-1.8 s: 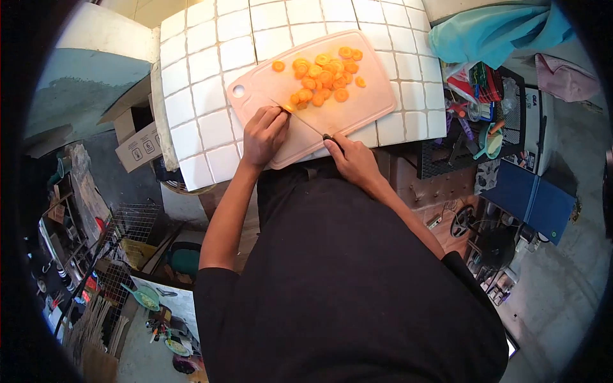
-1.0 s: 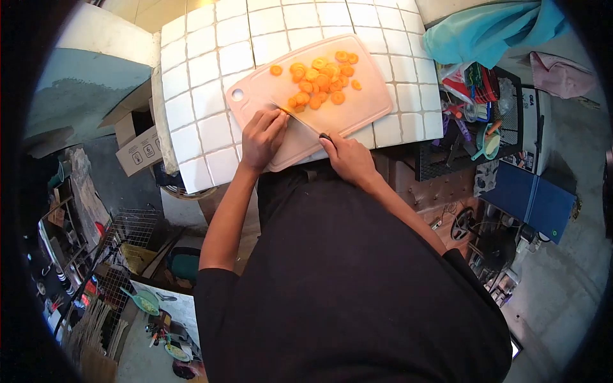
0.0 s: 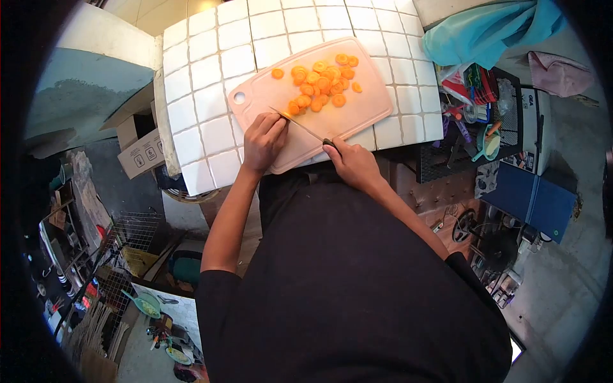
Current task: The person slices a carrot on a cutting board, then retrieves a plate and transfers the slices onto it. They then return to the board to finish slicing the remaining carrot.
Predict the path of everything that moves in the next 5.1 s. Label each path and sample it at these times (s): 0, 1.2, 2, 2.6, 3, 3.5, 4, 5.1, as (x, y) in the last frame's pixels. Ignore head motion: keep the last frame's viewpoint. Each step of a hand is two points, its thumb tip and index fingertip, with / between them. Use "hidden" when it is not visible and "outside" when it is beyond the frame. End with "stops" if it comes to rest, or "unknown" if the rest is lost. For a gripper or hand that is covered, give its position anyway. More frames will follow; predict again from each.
left hand: (285, 125)/(284, 121) (284, 127)/(283, 123) (285, 125)/(288, 112) (285, 125)/(283, 120) (284, 126)/(283, 123) (286, 125)/(284, 121) (285, 125)/(284, 119) (281, 124)/(288, 105)

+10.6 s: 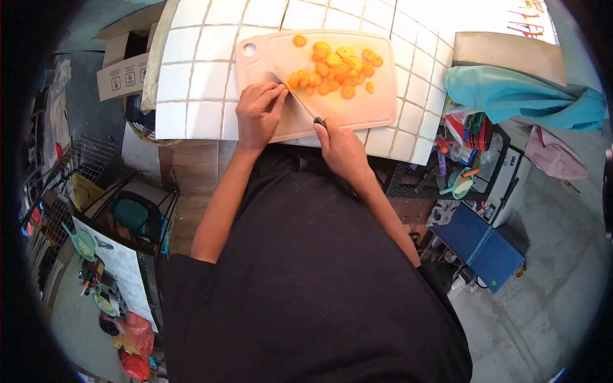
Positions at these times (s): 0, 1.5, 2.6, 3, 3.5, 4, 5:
black-handled kitchen knife: (305, 107) (334, 121) (316, 118) (335, 111) (305, 114) (304, 115) (302, 110)
carrot piece: (284, 89) (307, 87) (285, 91) stops
left hand: (282, 93)/(281, 87) (319, 111)/(329, 94) (281, 96)/(279, 82) (286, 93)/(285, 84) stops
right hand: (316, 127)/(327, 133) (342, 142)/(349, 137) (328, 140)/(330, 144) (345, 131)/(341, 138) (318, 137)/(320, 139) (316, 137)/(319, 138) (312, 133)/(320, 135)

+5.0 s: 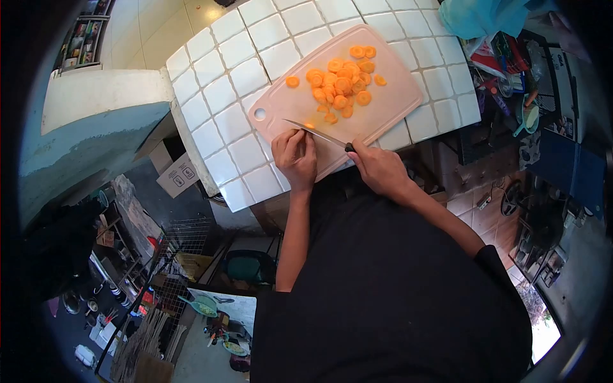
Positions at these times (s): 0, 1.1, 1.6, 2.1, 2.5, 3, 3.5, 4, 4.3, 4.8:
black-handled kitchen knife: (330, 139) (337, 142) (336, 142) (333, 139) (345, 138) (346, 132) (345, 126) (342, 128) (338, 133) (338, 136)
left hand: (308, 135)/(304, 131) (308, 135)/(303, 131) (308, 136)/(303, 132) (309, 134)/(304, 130) (309, 133)/(302, 130) (314, 132)/(310, 115) (311, 127)/(316, 104) (291, 135)/(284, 128) (307, 136)/(300, 132) (309, 134)/(302, 133)
right hand: (350, 155)/(359, 151) (359, 155)/(364, 152) (356, 156)/(363, 153) (351, 152)/(360, 151) (366, 151)/(367, 154) (365, 151)/(371, 141) (365, 143)/(371, 131) (363, 142)/(367, 144) (356, 146)/(363, 145) (359, 151)/(366, 147)

